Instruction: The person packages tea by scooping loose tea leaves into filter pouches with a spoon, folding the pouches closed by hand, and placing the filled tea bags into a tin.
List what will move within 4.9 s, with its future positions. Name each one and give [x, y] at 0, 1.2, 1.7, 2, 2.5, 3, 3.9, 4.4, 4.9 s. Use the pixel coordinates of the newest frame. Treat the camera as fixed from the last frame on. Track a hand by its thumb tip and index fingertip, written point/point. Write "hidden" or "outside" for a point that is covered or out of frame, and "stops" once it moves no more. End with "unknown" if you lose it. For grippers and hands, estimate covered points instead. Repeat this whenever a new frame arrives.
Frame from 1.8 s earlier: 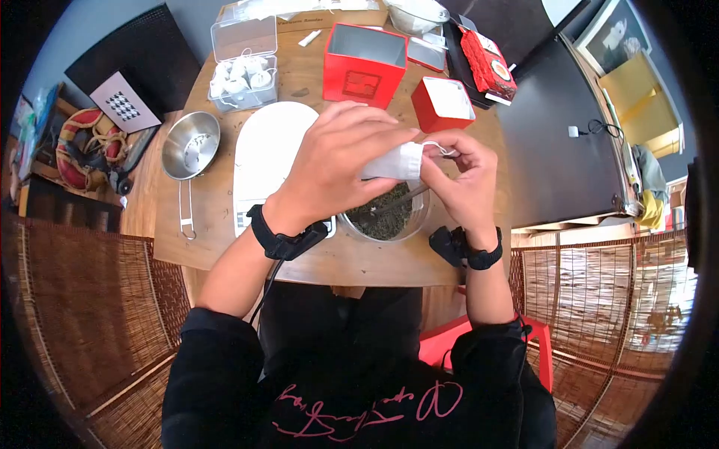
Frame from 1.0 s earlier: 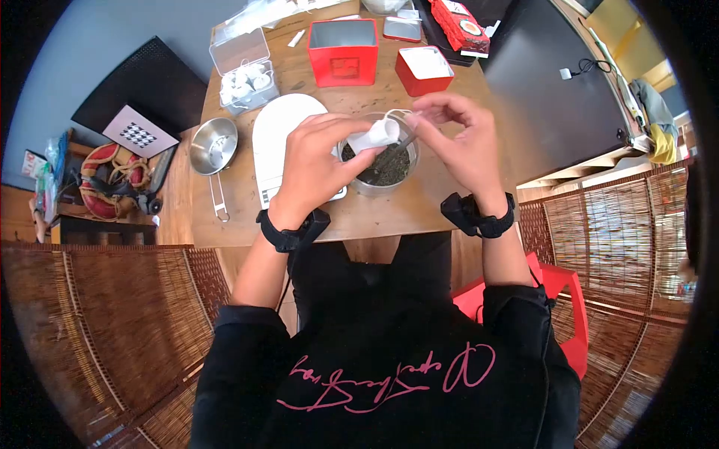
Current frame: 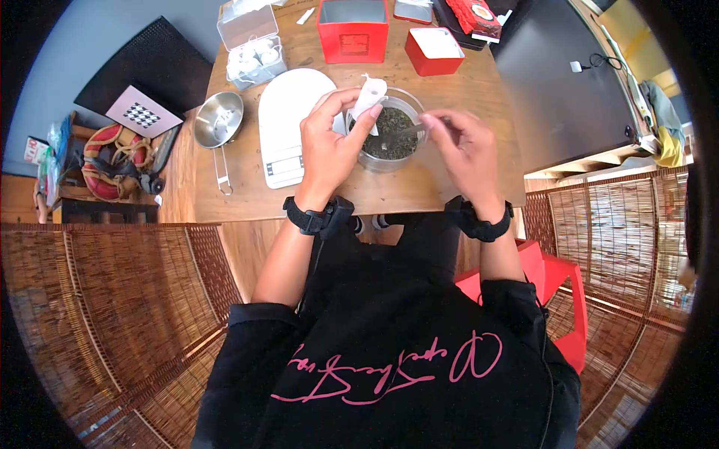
white drawstring filter pouch: [368, 100] [364, 97] [371, 104] [376, 109] [380, 120] [381, 131] [380, 128] stops
metal spoon: [409, 130] [413, 133] [445, 90] [432, 87] [426, 100] [428, 104] [428, 106] [420, 133] [419, 136]
left hand: [375, 111]/[364, 96] [369, 105]/[360, 94] [377, 114]/[367, 99] [381, 120]/[370, 101] [379, 116]/[378, 106] [377, 122]/[378, 114] [365, 127]/[366, 120] stops
right hand: [424, 123]/[425, 117] [447, 113]/[436, 119] [501, 76]/[486, 79] [487, 67]/[472, 69] [471, 72]/[458, 76] [457, 77]/[447, 83] [449, 92]/[449, 90] [429, 115]/[425, 123] [453, 107]/[440, 117]

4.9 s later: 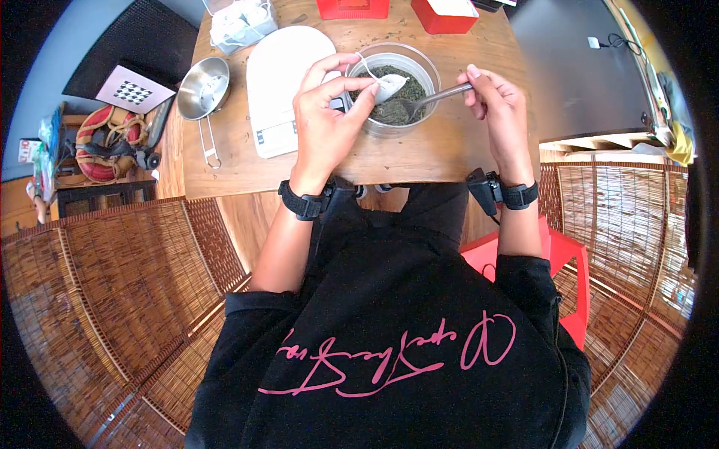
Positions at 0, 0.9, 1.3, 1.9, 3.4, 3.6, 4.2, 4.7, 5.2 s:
metal spoon: [430, 99] [445, 69] [443, 68] [437, 74] [444, 69] [446, 66] [429, 90] [428, 100] [453, 69]
right hand: [470, 69]/[454, 79] [497, 54]/[480, 56] [499, 56]/[482, 56] [461, 68]/[462, 66] [503, 55]/[483, 55] [503, 58]/[483, 58] [440, 71]/[442, 72] [450, 66]/[437, 83] [510, 48]/[489, 54]

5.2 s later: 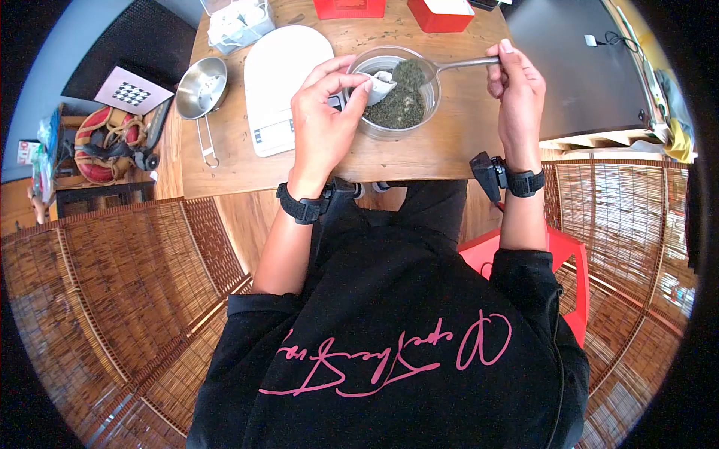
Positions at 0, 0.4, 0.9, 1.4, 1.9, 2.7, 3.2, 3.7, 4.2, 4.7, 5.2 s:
white drawstring filter pouch: [381, 88] [379, 90] [380, 88] [379, 86] [377, 87] [381, 83] [390, 81] [394, 79] [383, 69] [379, 77] [372, 72]
metal spoon: [448, 66] [440, 59] [438, 60] [424, 90] [442, 71] [443, 95] [419, 88] [419, 88] [419, 81] [415, 96] [425, 84]
left hand: [365, 86]/[365, 77] [365, 88]/[366, 77] [364, 87]/[364, 78] [362, 84]/[361, 76] [363, 84]/[363, 76] [365, 83]/[362, 73] [372, 74]/[367, 65] [377, 74]/[374, 67] [367, 71]/[364, 62] [364, 78]/[362, 70] [360, 73]/[355, 64]
right hand: [504, 44]/[484, 51] [497, 40]/[477, 43] [483, 45]/[468, 44] [444, 63]/[439, 72] [496, 44]/[475, 53] [464, 59]/[459, 66] [418, 89]/[415, 73] [420, 82]/[422, 73] [432, 71]/[434, 59] [427, 88]/[426, 77] [465, 66]/[460, 62]

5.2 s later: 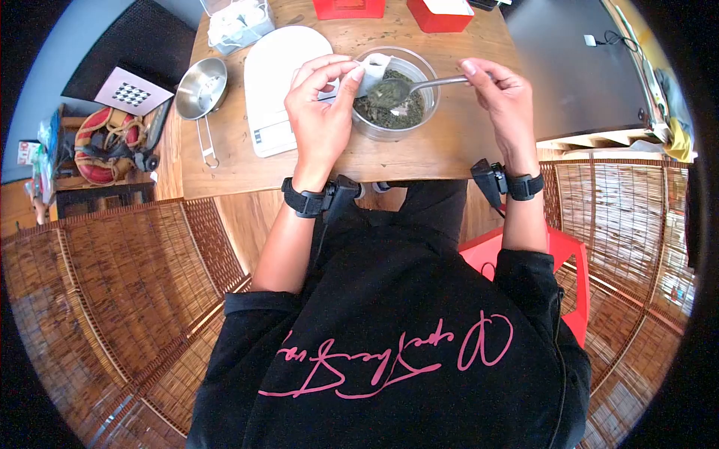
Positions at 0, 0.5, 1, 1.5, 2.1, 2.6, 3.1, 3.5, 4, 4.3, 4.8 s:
white drawstring filter pouch: [372, 72] [379, 86] [383, 88] [384, 89] [380, 66] [403, 74] [405, 78] [408, 86] [406, 114] [410, 111] [414, 133]
metal spoon: [425, 84] [441, 63] [442, 68] [444, 70] [430, 89] [435, 98] stops
left hand: [359, 73]/[355, 64] [371, 82]/[367, 71] [371, 83]/[369, 73] [372, 81]/[369, 74] [367, 65]/[364, 57] [384, 67]/[382, 57] [388, 68]/[385, 55] [408, 80]/[409, 60] [413, 91]/[422, 78] [420, 103]/[432, 97] [440, 141]/[431, 156]
right hand: [464, 66]/[459, 62] [481, 55]/[483, 43] [475, 62]/[478, 50] [471, 69]/[470, 58] [449, 78]/[452, 72] [426, 78]/[427, 67] [431, 74]/[434, 64] [429, 80]/[430, 69] [430, 81]/[422, 71] [451, 56]/[442, 52] [463, 60]/[447, 59]

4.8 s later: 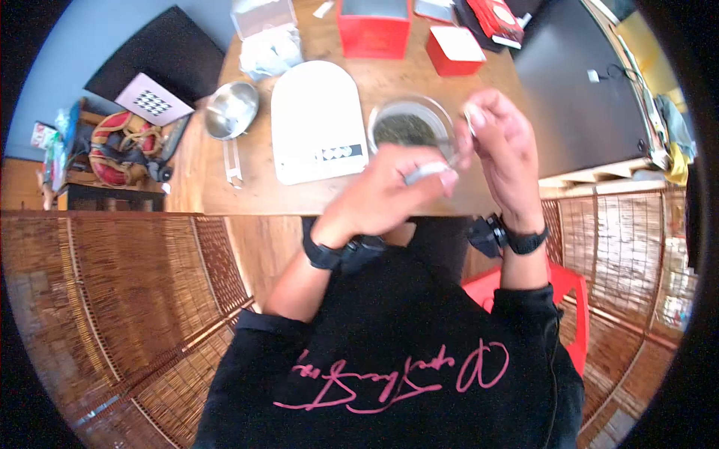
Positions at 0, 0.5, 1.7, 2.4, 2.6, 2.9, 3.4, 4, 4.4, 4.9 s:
white drawstring filter pouch: [427, 172] [423, 186] [372, 13] stops
white drawstring filter pouch: hidden hidden [471, 44] [469, 43] [484, 39] [518, 86] [482, 105] [449, 100] [446, 108] [435, 121]
left hand: [451, 180]/[443, 193] [447, 188]/[437, 181] [463, 39]/[460, 33] [468, 33]/[459, 28] [487, 31]/[472, 29] [511, 74]/[501, 76] [456, 100]/[450, 103] [438, 109]/[426, 109] [441, 131]/[445, 88] [438, 142]/[448, 99]
right hand: [474, 111]/[461, 109] [476, 120]/[466, 118] [532, 147]/[523, 148] [538, 159]/[530, 159] [532, 151]/[525, 149] [531, 110]/[532, 93] [501, 108]/[503, 94] [456, 111]/[457, 116] [459, 114]/[464, 119] [455, 120]/[459, 126]

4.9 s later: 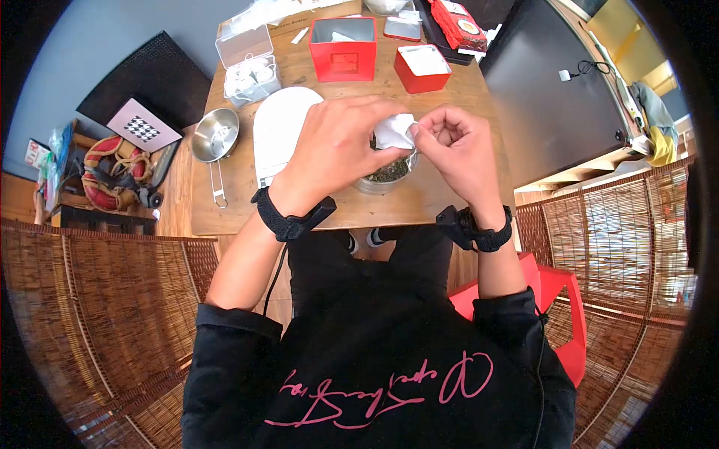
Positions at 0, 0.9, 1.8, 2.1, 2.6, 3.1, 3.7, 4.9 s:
metal spoon: [414, 151] [414, 151] [444, 114] [431, 124] [411, 125] [428, 133] [390, 152] [416, 134]
white drawstring filter pouch: [394, 132] [388, 126] [374, 129] [381, 132] [376, 134] [364, 115] stops
left hand: [398, 152]/[404, 110] [390, 144]/[384, 112] [379, 149]/[373, 119] [388, 151]/[379, 120] [384, 149]/[377, 120] [377, 131]/[368, 110] [378, 131]/[371, 115] [372, 129]/[368, 115]
right hand: [412, 130]/[418, 135] [428, 117]/[433, 119] [518, 111]/[492, 118] [475, 108]/[457, 120] [441, 114]/[429, 113] [473, 119]/[457, 121] [412, 146]/[402, 144] [434, 129]/[427, 128]

